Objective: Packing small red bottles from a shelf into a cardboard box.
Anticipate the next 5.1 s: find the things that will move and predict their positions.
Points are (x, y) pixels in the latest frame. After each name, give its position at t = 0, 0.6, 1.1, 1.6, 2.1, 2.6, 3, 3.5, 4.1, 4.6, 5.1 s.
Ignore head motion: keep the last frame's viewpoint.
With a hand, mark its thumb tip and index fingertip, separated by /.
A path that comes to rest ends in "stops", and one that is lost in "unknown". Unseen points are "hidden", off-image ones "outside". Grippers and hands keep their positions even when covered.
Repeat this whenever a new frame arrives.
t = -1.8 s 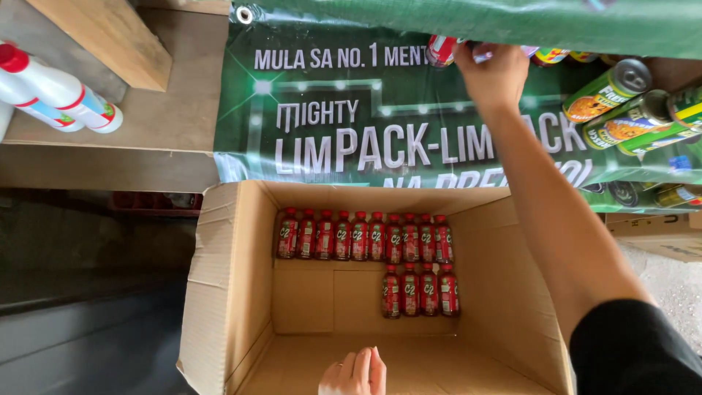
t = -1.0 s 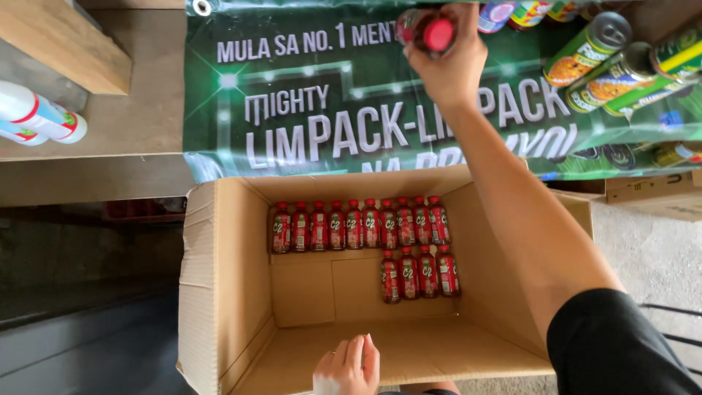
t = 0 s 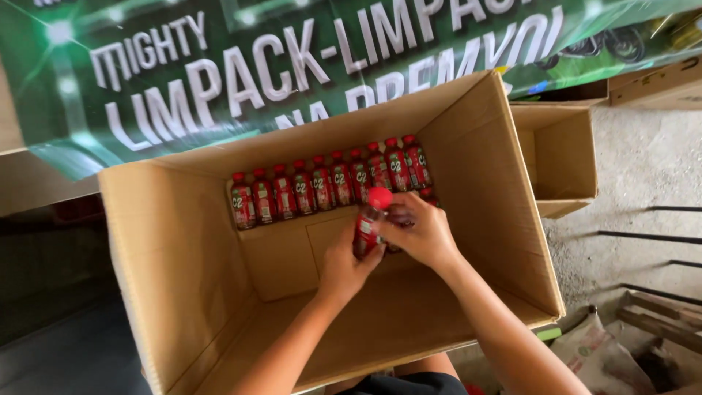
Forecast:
small red C2 bottle: (370, 224) (343, 243) (354, 234) (346, 237) (355, 236) (348, 229) (349, 227) (353, 233) (348, 235) (347, 235) (354, 234)
left hand: (380, 247)/(362, 217) (352, 248)/(342, 246) (358, 246)/(346, 237) (357, 248)/(338, 237) (364, 250)/(342, 227) (374, 257)/(344, 213) (375, 254)/(341, 215) (361, 247)/(347, 230) (360, 253)/(340, 229) (359, 252)/(335, 229) (363, 245)/(347, 231)
right hand: (378, 227)/(392, 205) (403, 200)/(408, 186) (402, 201)/(406, 192) stops

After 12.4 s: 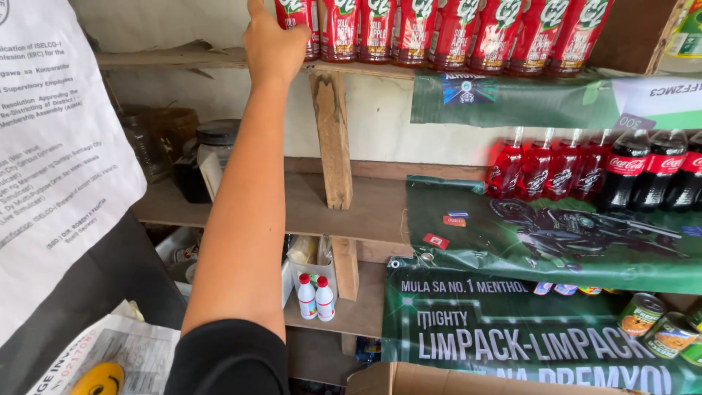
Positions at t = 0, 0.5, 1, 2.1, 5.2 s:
small red C2 bottle: (296, 24) (301, 37) (416, 200) outside hidden
small red C2 bottle: (338, 26) (338, 26) hidden hidden outside
left hand: (301, 28)/outside (295, 10)/(279, 16) (430, 247)/(408, 202) outside (362, 21)/outside

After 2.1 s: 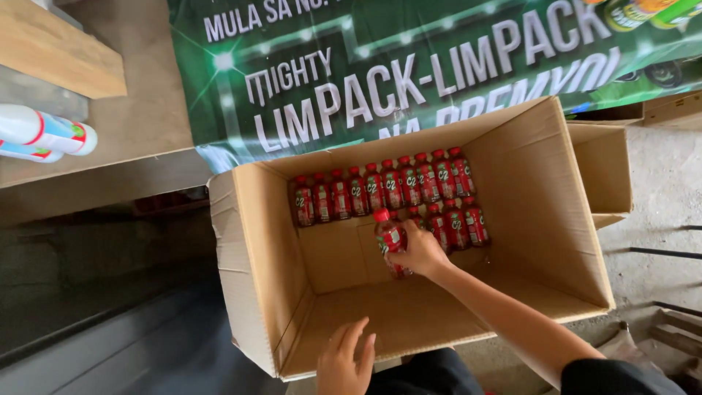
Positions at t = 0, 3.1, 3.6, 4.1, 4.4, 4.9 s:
small red C2 bottle: hidden hidden hidden hidden (329, 293) (370, 271)

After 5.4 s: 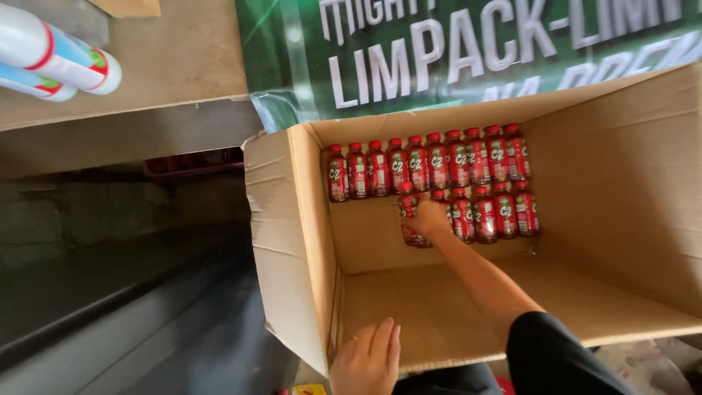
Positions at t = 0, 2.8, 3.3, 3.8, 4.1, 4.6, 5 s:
small red C2 bottle: hidden hidden hidden hidden (403, 286) (417, 260) (395, 222)

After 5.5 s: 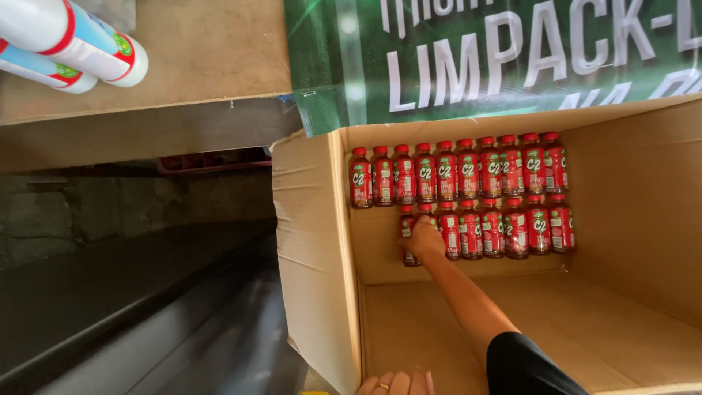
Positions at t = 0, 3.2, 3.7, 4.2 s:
small red C2 bottle: (409, 236) hidden (406, 268) (406, 268)
small red C2 bottle: hidden hidden (509, 256) (442, 309)

